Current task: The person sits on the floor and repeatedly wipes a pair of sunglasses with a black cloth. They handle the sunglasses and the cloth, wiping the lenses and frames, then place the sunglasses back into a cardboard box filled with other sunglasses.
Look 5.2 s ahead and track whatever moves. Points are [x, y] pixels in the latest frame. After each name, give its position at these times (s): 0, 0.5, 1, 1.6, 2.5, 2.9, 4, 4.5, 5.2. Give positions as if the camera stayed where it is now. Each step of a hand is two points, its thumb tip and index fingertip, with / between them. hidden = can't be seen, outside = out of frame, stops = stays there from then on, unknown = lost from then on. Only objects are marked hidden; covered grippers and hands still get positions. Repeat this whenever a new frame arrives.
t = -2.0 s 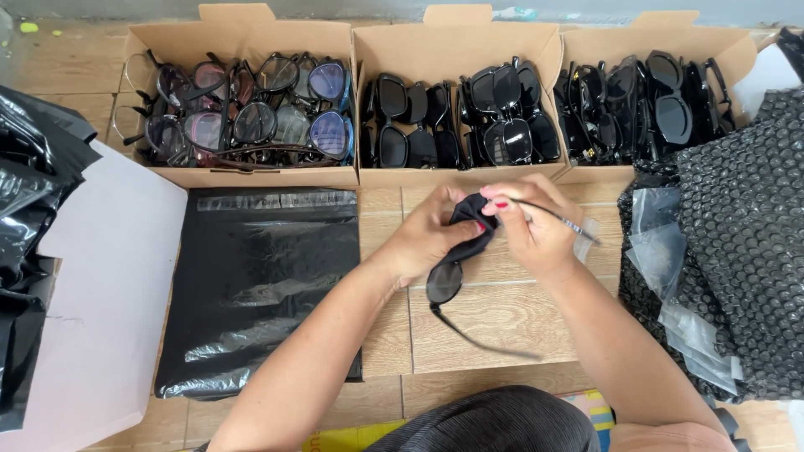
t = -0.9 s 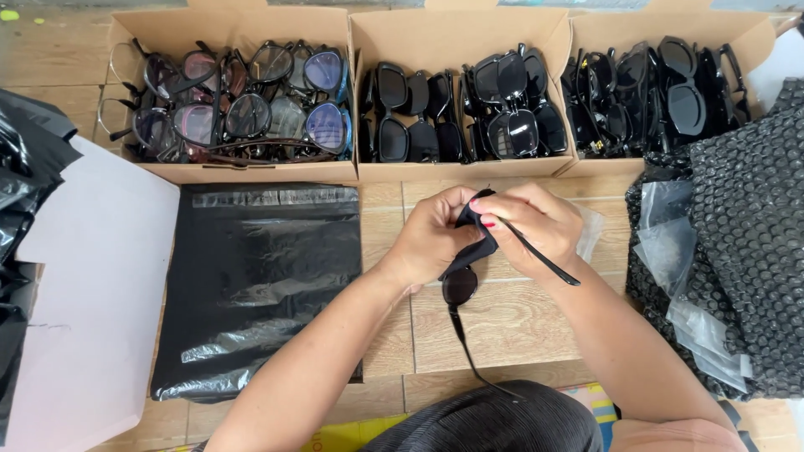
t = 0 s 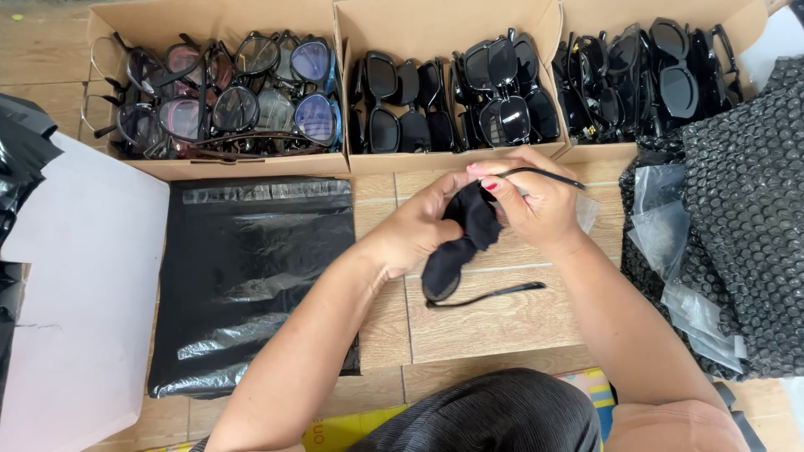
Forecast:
black oval sunglasses with gold hinges: [455, 257] [447, 260] [449, 256] [459, 258] [460, 258] [441, 233] [440, 197] [396, 187] [452, 135]
black cleaning cloth: [467, 226] [464, 232] [465, 223] [458, 235] [456, 217] [436, 169] [426, 151] [394, 134] [405, 133]
left hand: [466, 232]/[489, 181] [472, 225]/[483, 199] [476, 214]/[483, 196] [469, 222]/[470, 171] [457, 195]/[460, 133] [431, 156]/[423, 112] [417, 144]/[395, 130] [378, 135]/[357, 136] [399, 132]/[397, 128]
right hand: [483, 172]/[471, 172] [481, 179]/[472, 173] [482, 177]/[473, 176] [478, 178]/[476, 185] [461, 199]/[458, 162] [487, 168]/[456, 147] [459, 241]/[464, 200] [427, 228]/[446, 201] [511, 142]/[503, 129]

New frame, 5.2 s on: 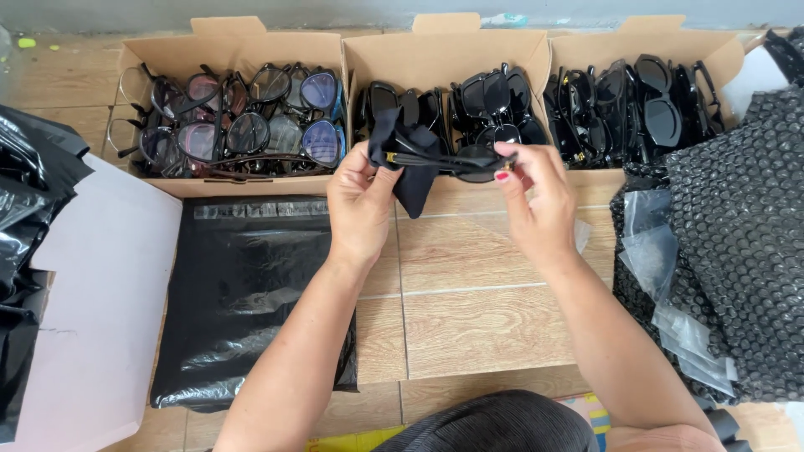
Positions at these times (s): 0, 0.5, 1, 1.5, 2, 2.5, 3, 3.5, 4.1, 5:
black oval sunglasses with gold hinges: [450, 159] [508, 183] [512, 181] [466, 210] [480, 185] [518, 175] [475, 234] [479, 236] [485, 250] [421, 184]
black cleaning cloth: [406, 157] [465, 227] [467, 222] [473, 237] [389, 168] [332, 129] [450, 212] [459, 224] [471, 235] [429, 181]
left hand: [400, 156]/[399, 152] [463, 230]/[462, 226] [469, 227]/[465, 226] [473, 223]/[470, 226] [362, 151]/[385, 141] [319, 130]/[331, 145] [426, 182]/[469, 207] [482, 238]/[489, 225] [489, 256]/[482, 237] [437, 183]/[436, 166]
right hand: [505, 167]/[498, 155] [557, 135]/[541, 123] [564, 133]/[546, 123] [476, 190]/[467, 182] [543, 149]/[528, 138] [584, 131]/[565, 118] [512, 170]/[495, 161] [503, 175]/[490, 167] [507, 181]/[490, 178] [499, 226]/[489, 169]

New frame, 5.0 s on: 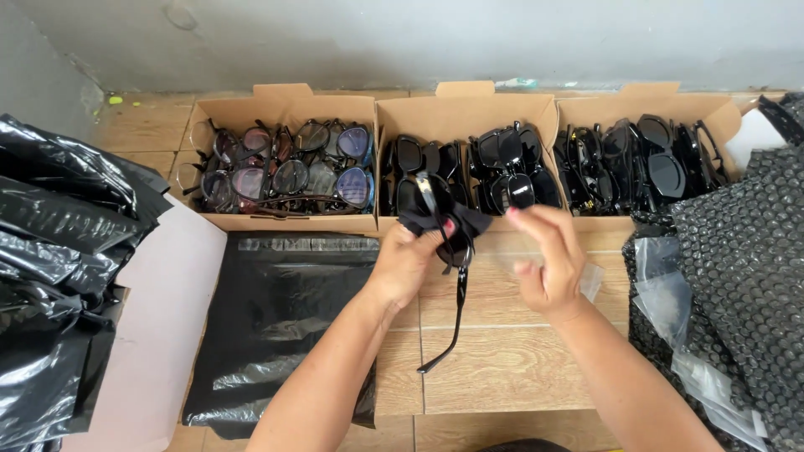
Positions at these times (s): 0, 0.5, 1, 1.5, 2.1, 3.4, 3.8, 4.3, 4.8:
black oval sunglasses with gold hinges: [442, 226] [438, 215] [436, 215] [437, 215] [430, 226] [470, 288] [478, 263] [489, 259] [470, 375]
black cleaning cloth: [450, 223] [434, 209] [418, 187] [416, 198] [428, 202] [464, 252] [476, 240] [495, 219] [432, 406]
black plastic mailer bag: [289, 326] [289, 326] [289, 326] [289, 326] [289, 326] [289, 326] [289, 326] [289, 326] [337, 342]
left hand: [457, 226]/[457, 210] [441, 218]/[436, 199] [414, 201]/[393, 163] [413, 196]/[392, 170] [426, 207]/[396, 169] [456, 241]/[445, 187] [456, 233]/[454, 212] [494, 237]/[536, 193] [517, 269]/[556, 235]
right hand: [515, 267]/[505, 215] [474, 282]/[466, 268] [481, 274]/[474, 266] [480, 268]/[473, 263] [483, 262]/[476, 264] [495, 252]/[472, 213] [492, 240]/[480, 244] [486, 243]/[500, 205] [433, 373]/[425, 365]

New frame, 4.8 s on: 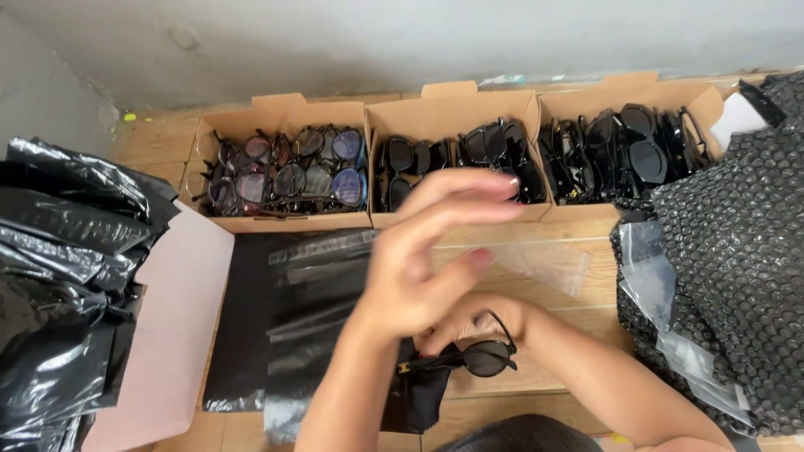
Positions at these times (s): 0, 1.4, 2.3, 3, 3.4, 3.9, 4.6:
black oval sunglasses with gold hinges: [461, 359] [485, 213] [459, 186] [448, 201] [439, 220] [471, 233] [493, 228]
black cleaning cloth: [426, 389] [497, 198] [425, 186] [430, 204] [430, 193] [464, 200] [492, 199]
black plastic mailer bag: [337, 333] [334, 316] stops
left hand: [478, 253]/[503, 221] [463, 192]/[464, 203] [410, 179]/[419, 133] [432, 197]/[384, 129] [432, 179]/[389, 139] [473, 206]/[441, 152] [483, 206]/[479, 189]
right hand: [425, 358]/[419, 352] [542, 198]/[519, 183] [485, 224]/[480, 226] [463, 245]/[467, 251] [463, 295]/[449, 275] [471, 225]/[483, 195] [499, 198]/[497, 198]

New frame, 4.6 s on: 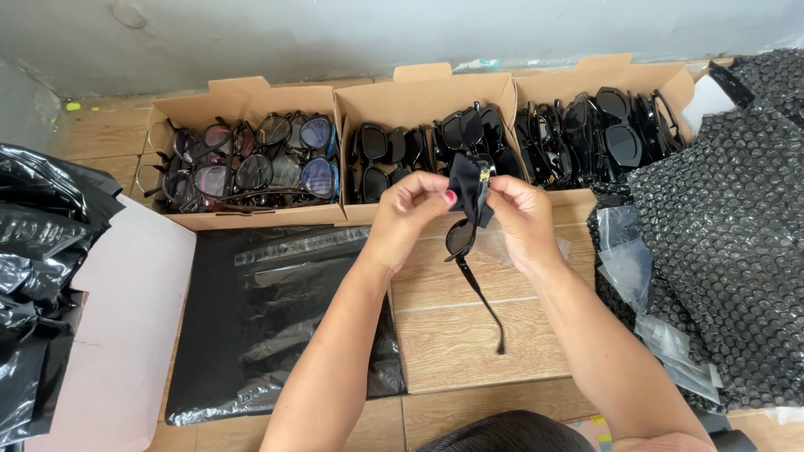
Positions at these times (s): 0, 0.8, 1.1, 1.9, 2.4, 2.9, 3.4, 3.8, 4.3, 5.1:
black oval sunglasses with gold hinges: [469, 218] [413, 189] [421, 182] [455, 188] [467, 185] [481, 156] [456, 162] [460, 157] [443, 161] [444, 188]
black cleaning cloth: [467, 188] [406, 161] [422, 161] [426, 164] [425, 167] [401, 177] [425, 185] [424, 192] [440, 180] [441, 174]
left hand: [458, 196]/[454, 178] [399, 165]/[383, 156] [415, 167]/[414, 161] [411, 176]/[402, 196] [427, 182]/[424, 163] [423, 177]/[408, 172] [417, 173]/[418, 178] [411, 169]/[422, 175] [436, 190]/[430, 183] [446, 187]/[443, 168]
right hand: [474, 187]/[472, 187] [433, 252]/[431, 250] [440, 236]/[439, 239] [538, 184]/[516, 191] [556, 172]/[529, 182] [582, 158]/[550, 169] [543, 173]/[520, 186] [552, 180]/[523, 190] [482, 206]/[471, 217] [472, 213]/[469, 226]

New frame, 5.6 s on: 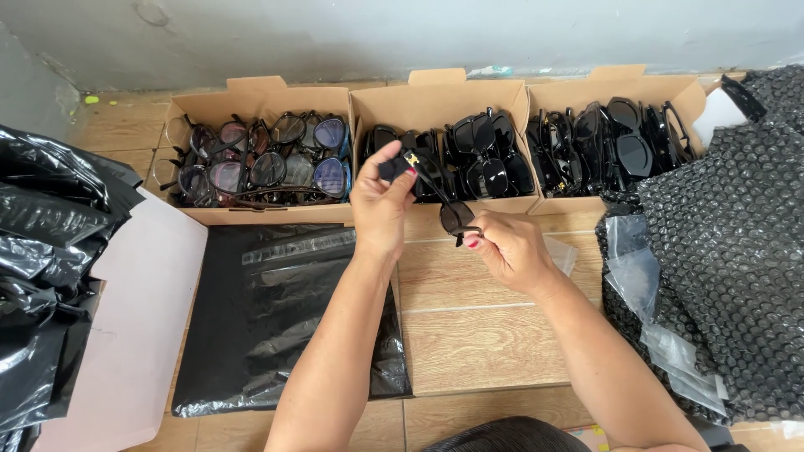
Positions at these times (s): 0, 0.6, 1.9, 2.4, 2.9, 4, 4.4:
black oval sunglasses with gold hinges: [440, 197] [441, 199] [456, 200] [451, 188] [456, 171] [458, 180] [457, 180]
black cleaning cloth: [410, 168] [436, 178] [428, 182] [402, 175] [423, 176] [421, 158] [422, 170]
left hand: [412, 173]/[399, 147] [429, 187]/[412, 146] [450, 188]/[398, 129] [411, 162]/[372, 130] [398, 177]/[406, 143] [398, 172]/[389, 164] [418, 181]/[406, 168]
right hand: [468, 235]/[474, 246] [482, 222]/[477, 237] [534, 171]/[514, 191] [529, 179]/[508, 201] [516, 194]/[503, 210] [515, 185]/[498, 206] [510, 188]/[496, 208]

